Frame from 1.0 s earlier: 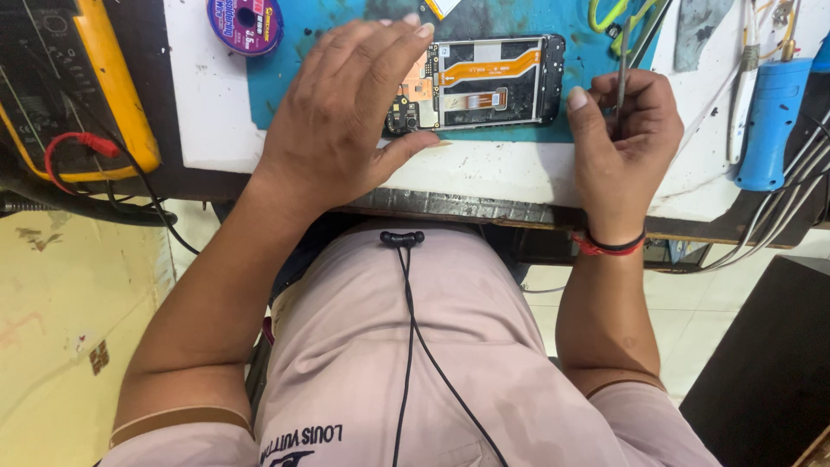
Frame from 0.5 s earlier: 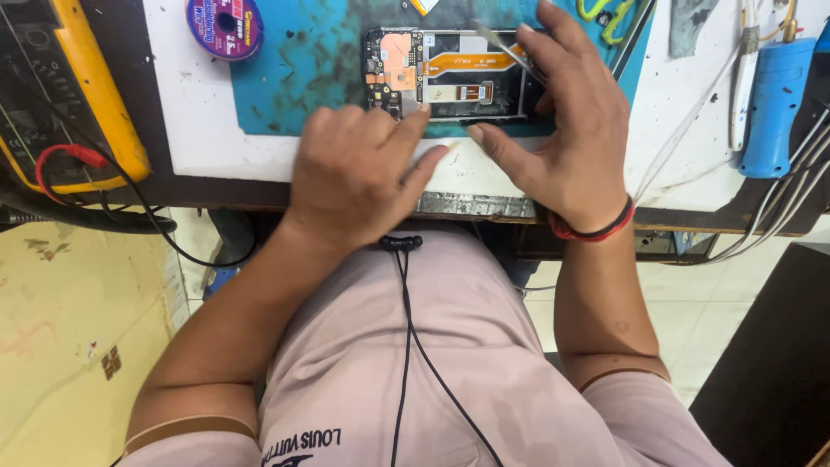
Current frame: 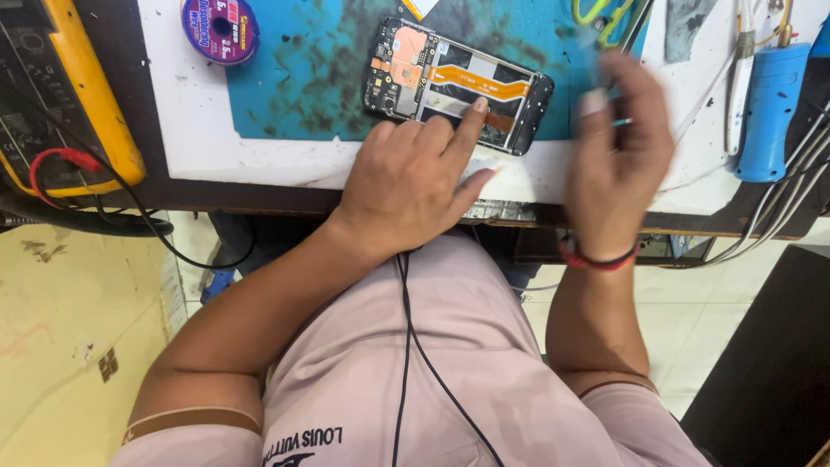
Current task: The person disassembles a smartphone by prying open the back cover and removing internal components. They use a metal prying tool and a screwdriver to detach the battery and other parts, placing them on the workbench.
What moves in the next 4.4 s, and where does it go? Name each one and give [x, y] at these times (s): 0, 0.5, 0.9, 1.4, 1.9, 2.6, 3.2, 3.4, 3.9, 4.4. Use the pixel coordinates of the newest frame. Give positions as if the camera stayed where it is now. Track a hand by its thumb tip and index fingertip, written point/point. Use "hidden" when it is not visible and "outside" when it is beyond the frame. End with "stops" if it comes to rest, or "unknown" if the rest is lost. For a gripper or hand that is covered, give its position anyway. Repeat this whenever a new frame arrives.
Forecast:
opened smartphone with orange flex cable: [458, 86] [457, 81] [401, 86] [372, 92] [417, 88] [427, 98] [426, 97] [424, 95] [426, 89] [428, 88]
metal tweezers: [593, 62] [666, 45] stops
flat metal prying tool: [637, 29] [632, 25] [680, 65] [454, 132] [479, 161] [547, 147] [515, 160] [510, 164] [498, 173] [490, 178]
left hand: [486, 175]/[484, 105] [535, 158]/[513, 103] [445, 203]/[468, 160] [367, 147]/[345, 106] [420, 160]/[376, 21] [448, 156]/[426, 105] [444, 152]/[444, 106] [442, 154]/[443, 105] [441, 152]/[440, 96] [441, 153]/[441, 93]
right hand: [591, 98]/[608, 62] [615, 57]/[634, 54] [666, 63]/[666, 67] [420, 141]/[434, 102] [459, 163]/[470, 128] [513, 129]/[529, 101] [476, 118]/[488, 109] [472, 119]/[481, 108] [466, 121]/[473, 108] [467, 124]/[471, 107]

